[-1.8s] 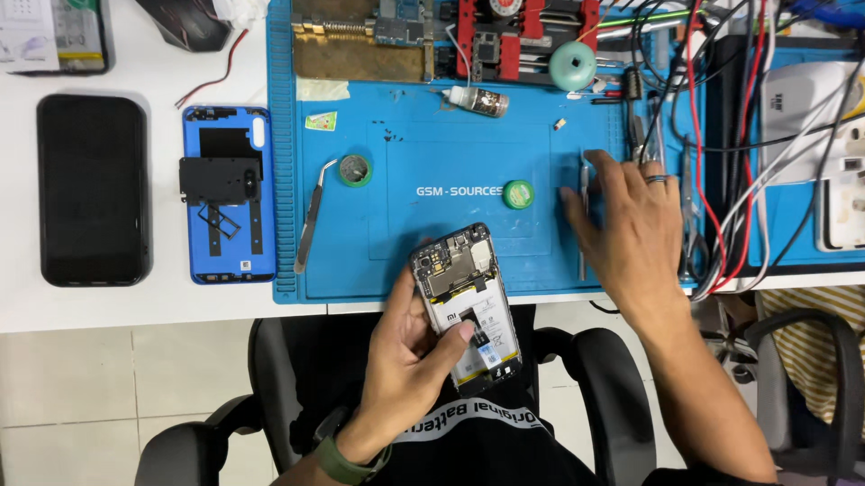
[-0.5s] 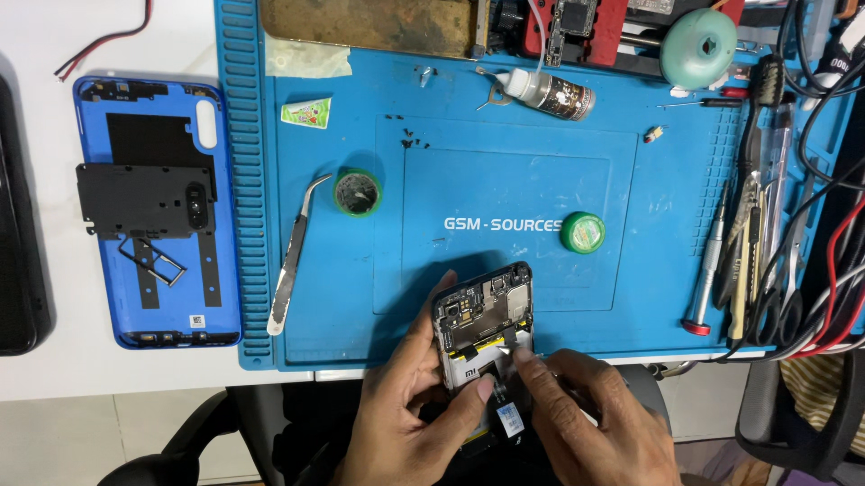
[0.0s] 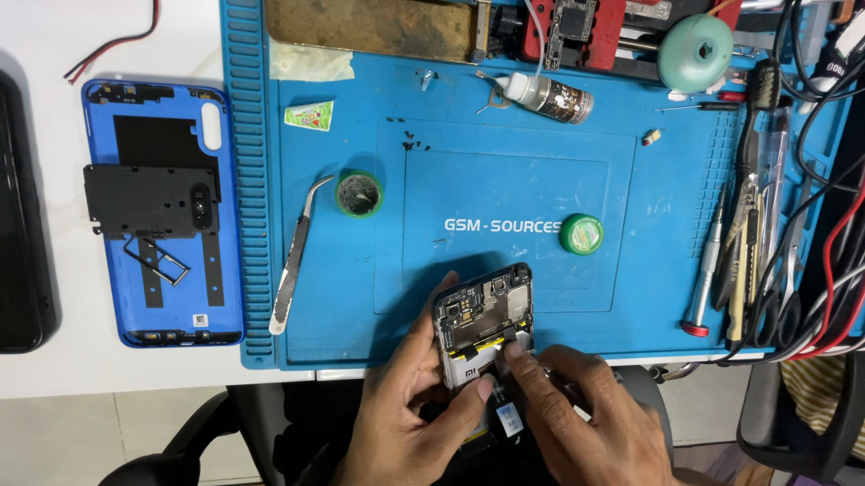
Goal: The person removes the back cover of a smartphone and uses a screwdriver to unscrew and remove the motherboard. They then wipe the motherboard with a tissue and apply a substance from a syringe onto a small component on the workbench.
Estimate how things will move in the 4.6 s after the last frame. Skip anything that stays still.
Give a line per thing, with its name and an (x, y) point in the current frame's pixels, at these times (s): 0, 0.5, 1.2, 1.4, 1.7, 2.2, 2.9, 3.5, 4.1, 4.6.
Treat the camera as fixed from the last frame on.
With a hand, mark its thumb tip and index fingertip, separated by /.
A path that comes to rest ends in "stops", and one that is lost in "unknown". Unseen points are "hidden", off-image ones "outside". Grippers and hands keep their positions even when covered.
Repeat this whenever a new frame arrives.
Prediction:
opened smartphone body with battery: (487, 351) (489, 351) (484, 356) (487, 357) (486, 356) (491, 365) stops
silver craft knife: (554, 378) (552, 414) (522, 421) (522, 416) (525, 412) (691, 365) (604, 355) (620, 346) (626, 352) hidden
left hand: (493, 386)/(450, 275) (497, 383)/(456, 276) (493, 392)/(459, 277) (486, 389)/(459, 293) (486, 387)/(463, 294) (476, 370)/(454, 282) (467, 366)/(456, 289) (459, 368)/(452, 293) (460, 371)/(450, 293) (487, 375)/(455, 285)
right hand: (533, 395)/(515, 345) (516, 407)/(501, 364) (492, 392)/(474, 361) (489, 395)/(474, 360) (492, 397)/(477, 359) (656, 353)/(679, 322) (506, 365)/(491, 346) (503, 352)/(512, 338) (508, 351)/(496, 341) (804, 417)/(800, 316)

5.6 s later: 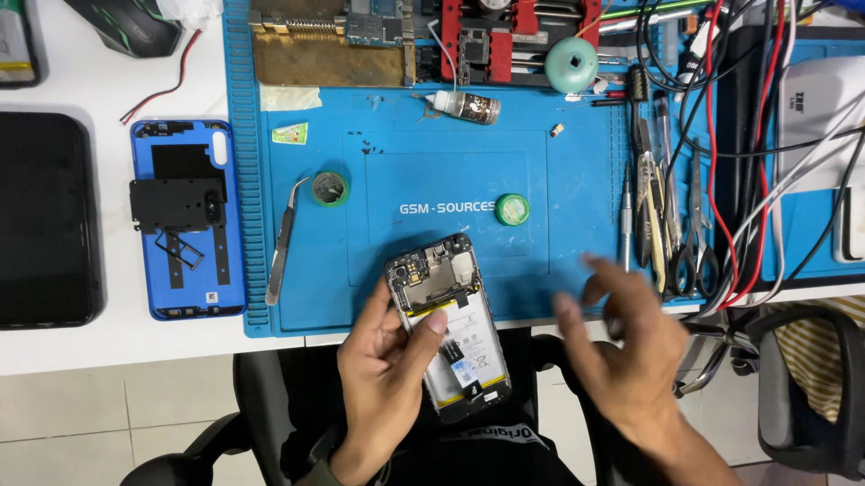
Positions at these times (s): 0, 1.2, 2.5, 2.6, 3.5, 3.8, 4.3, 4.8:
opened smartphone body with battery: (449, 327) (493, 360) (500, 415) (510, 413) (499, 449) (498, 455) (504, 435) (511, 437)
phone motherboard: (434, 274) (464, 297) (489, 337) (498, 337) (492, 377) (490, 383) (498, 367) (506, 374)
silver craft knife: hidden (717, 216) (864, 243) (837, 388) outside outside outside outside
left hand: (441, 319)/(411, 262) (431, 382)/(451, 299) (463, 419)/(428, 303) (477, 423)/(437, 305) (459, 470)/(446, 331) (452, 450)/(473, 359) (476, 431)/(479, 363) (489, 448)/(481, 360)
right hand: (559, 305)/(580, 271) (485, 407)/(552, 373) (800, 220)/(816, 196) (782, 312)/(796, 265) (531, 426)/(539, 416) (531, 428)/(538, 421) (530, 442)/(537, 438) (539, 456)/(543, 443)

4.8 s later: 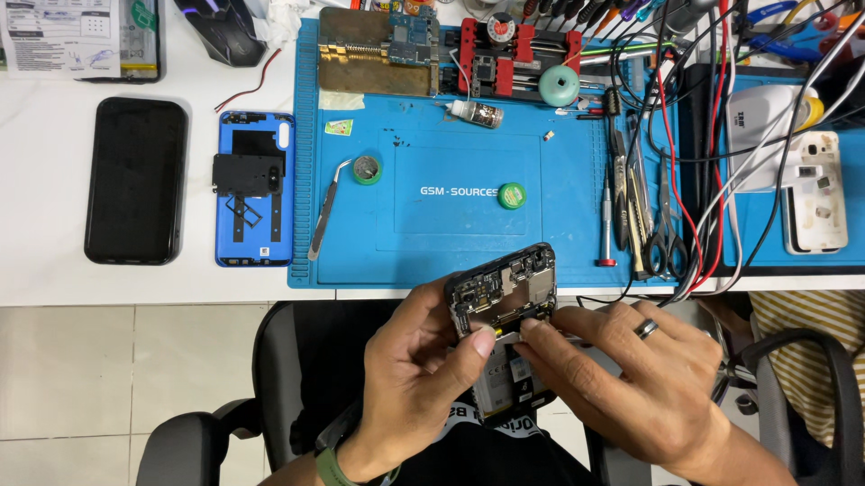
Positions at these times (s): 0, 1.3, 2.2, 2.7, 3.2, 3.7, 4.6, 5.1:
opened smartphone body with battery: (506, 335) (462, 259) (479, 240) (474, 238) (471, 237) (474, 241) (452, 395) (451, 397)
phone motherboard: (503, 288) (417, 229) (429, 236) (427, 236) (426, 236) (432, 237) (457, 343) (456, 345)
silver craft knife: (573, 339) (564, 209) stops
left hand: (488, 337)/(484, 283) (433, 265)/(400, 241) (484, 328)/(487, 278) (483, 320)/(490, 275) (491, 325)/(488, 275) (421, 228)/(400, 193) (458, 363)/(437, 299) (460, 368)/(442, 310)
right hand: (526, 345)/(529, 326) (543, 242)/(562, 178) (468, 267)/(462, 225) (472, 250)/(458, 222) (480, 240)/(463, 219) (480, 281)/(484, 197) (495, 355)/(499, 322) (490, 357)/(494, 328)

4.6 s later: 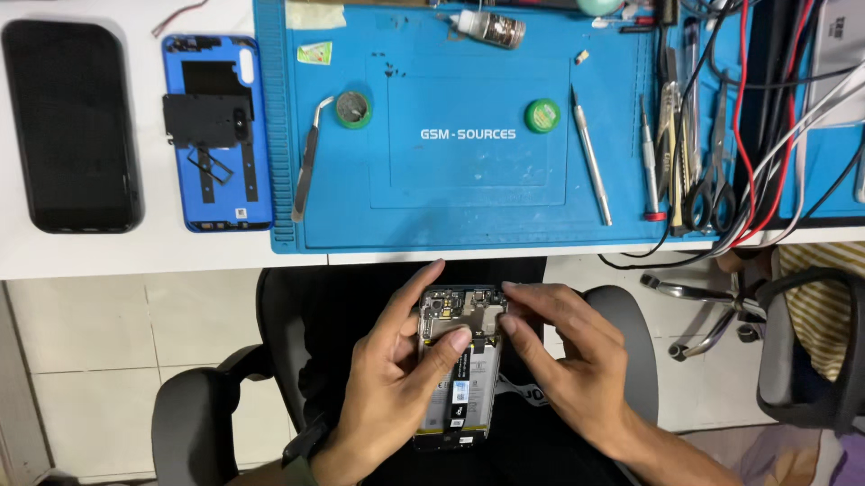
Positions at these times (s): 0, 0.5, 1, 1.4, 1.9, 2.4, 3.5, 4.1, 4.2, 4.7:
opened smartphone body with battery: (457, 367) (455, 371) (459, 365) (419, 261) (432, 196) stops
phone motherboard: (462, 315) (461, 317) (472, 319) (531, 340) (540, 313) (534, 341) (367, 240) (453, 271) (456, 279) (458, 310)
left hand: (462, 337)/(439, 264) (465, 343)/(445, 278) (475, 352)/(442, 264) (429, 251)/(382, 170) (445, 168)/(407, 102) (506, 451)/(508, 290) (317, 263)/(360, 172) (414, 256)/(475, 222) (418, 257)/(474, 231) (469, 384)/(461, 236)
right hand: (505, 327)/(509, 291) (499, 330)/(503, 299) (510, 329)/(519, 296) (564, 388)/(575, 390) (575, 360)/(589, 372) (578, 361)/(594, 369) (522, 225)/(527, 208) (456, 331)/(477, 203) (458, 341)/(475, 210) (480, 387)/(470, 248)

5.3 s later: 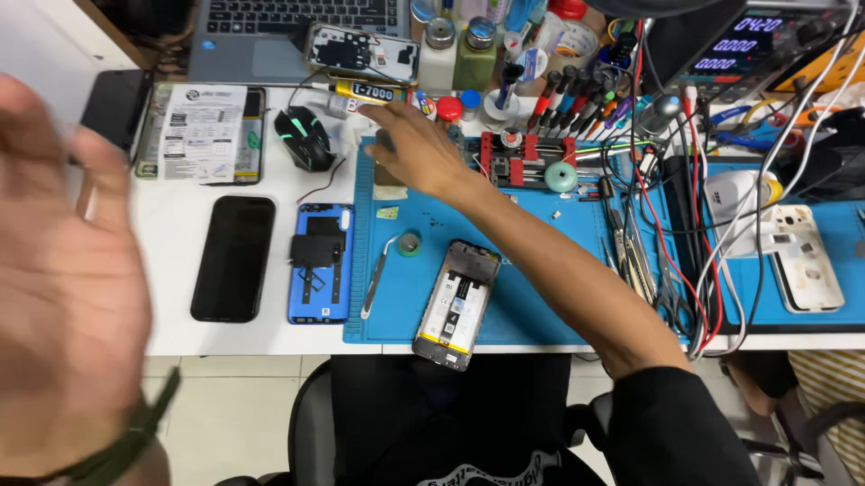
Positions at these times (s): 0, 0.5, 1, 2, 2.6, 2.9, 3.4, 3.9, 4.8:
phone motherboard: (277, 279) outside (159, 248) (433, 316) (445, 323) (443, 323) (454, 325) (431, 312) (333, 240)
white tissue: (357, 127) (417, 18) (448, 36) (459, 326) (473, 323) (471, 331) (555, 311) (454, 316) (444, 241)
left hand: outside outside (75, 289)/(187, 189) (414, 369)/(420, 256) (444, 380)/(440, 274) (439, 378)/(435, 273) (436, 374)/(431, 272) (424, 363)/(412, 279) (283, 261)/(335, 208)
right hand: (373, 151)/(365, 113) (425, 32)/(407, 19) (459, 38)/(448, 28) (475, 344)/(469, 323) (491, 337)/(483, 317) (488, 353)/(476, 330) (571, 333)/(567, 303) (464, 329)/(453, 308) (465, 39)/(457, 37)

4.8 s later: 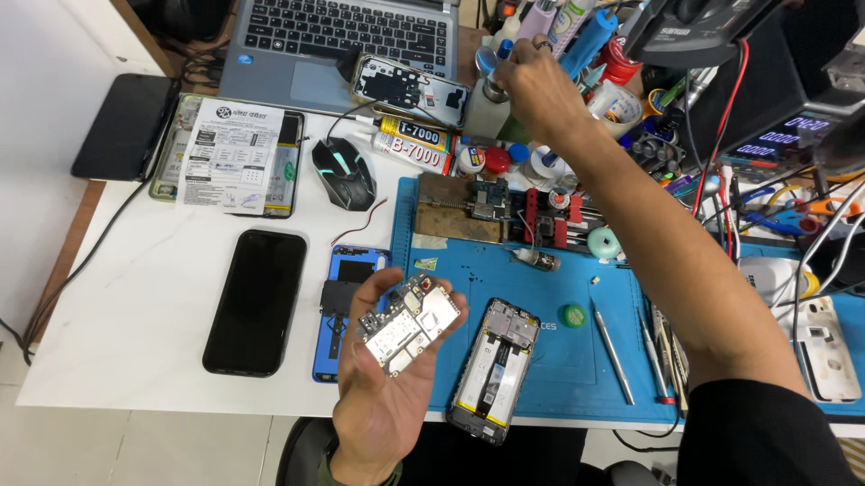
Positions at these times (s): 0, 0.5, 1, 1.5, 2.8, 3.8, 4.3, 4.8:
phone motherboard: (408, 324) (444, 351) (515, 415) (567, 460) (576, 480) (573, 475) (563, 468) (537, 453)
white tissue: (533, 335) (525, 291) (525, 385) (569, 420) (570, 475) (567, 483) outside (547, 420)
left hand: (364, 357)/(401, 277) (423, 405)/(414, 298) (513, 480)/(482, 349) outside/(529, 401) outside/(544, 411) outside/(533, 416) outside/(519, 410) outside/(503, 404)
right hand: (513, 85)/(504, 82) (533, 272)/(535, 267) (551, 413)/(544, 381) (586, 432)/(589, 408) (610, 469)/(584, 455) (610, 473)/(580, 459) outside/(635, 475) (555, 446)/(563, 418)

